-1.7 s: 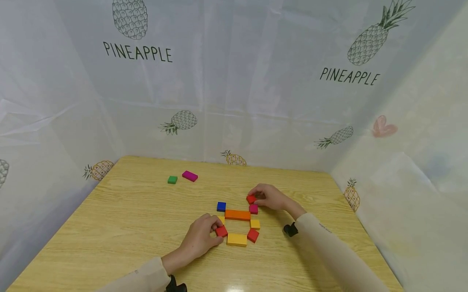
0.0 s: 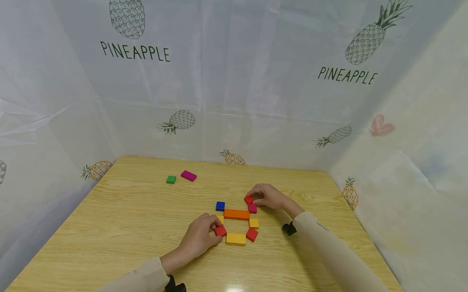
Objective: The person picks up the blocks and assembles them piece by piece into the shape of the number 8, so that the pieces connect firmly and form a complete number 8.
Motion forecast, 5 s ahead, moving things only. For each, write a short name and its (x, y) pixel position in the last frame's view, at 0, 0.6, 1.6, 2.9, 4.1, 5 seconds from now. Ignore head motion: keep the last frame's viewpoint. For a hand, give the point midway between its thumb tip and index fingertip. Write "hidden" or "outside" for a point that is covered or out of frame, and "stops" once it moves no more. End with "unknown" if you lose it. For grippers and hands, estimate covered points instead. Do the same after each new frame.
green square block: (171, 179) (171, 179) (171, 179) (171, 179) (171, 179) (183, 182)
left hand: (221, 238) (221, 238) (221, 238) (198, 201) (171, 181) (182, 184)

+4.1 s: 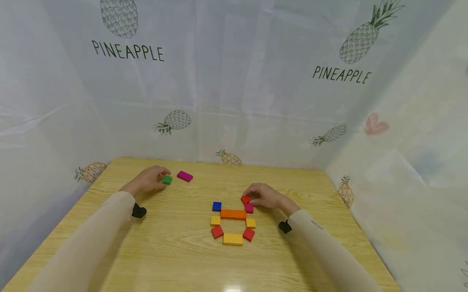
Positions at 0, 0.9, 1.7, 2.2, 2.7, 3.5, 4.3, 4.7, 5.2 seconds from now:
green square block: (167, 180) (179, 183) (209, 189) (218, 194) (221, 197) stops
left hand: (166, 181) (177, 185) (209, 193) (219, 198) (222, 201) stops

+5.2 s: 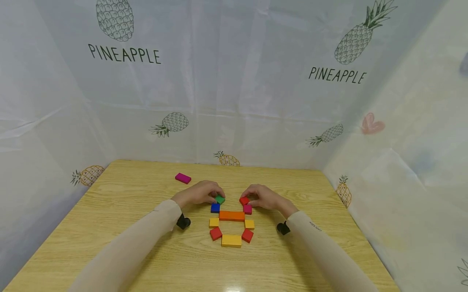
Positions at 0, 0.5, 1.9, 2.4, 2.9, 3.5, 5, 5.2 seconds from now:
magenta rectangular block: (183, 178) (183, 178) (183, 178) (183, 178) (184, 179) (185, 181) (225, 187) (229, 190)
left hand: (221, 203) (221, 203) (198, 185) (186, 181) (185, 181) (187, 184) (229, 192) (232, 194)

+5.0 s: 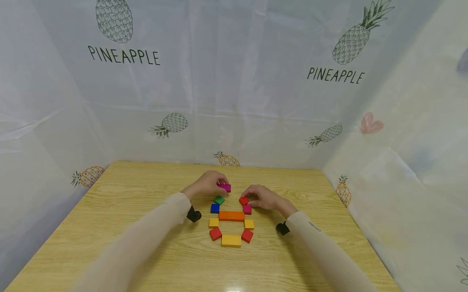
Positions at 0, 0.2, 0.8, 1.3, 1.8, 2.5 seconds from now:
magenta rectangular block: (224, 187) (228, 190) (232, 194) stops
left hand: (228, 193) (232, 194) (235, 198) stops

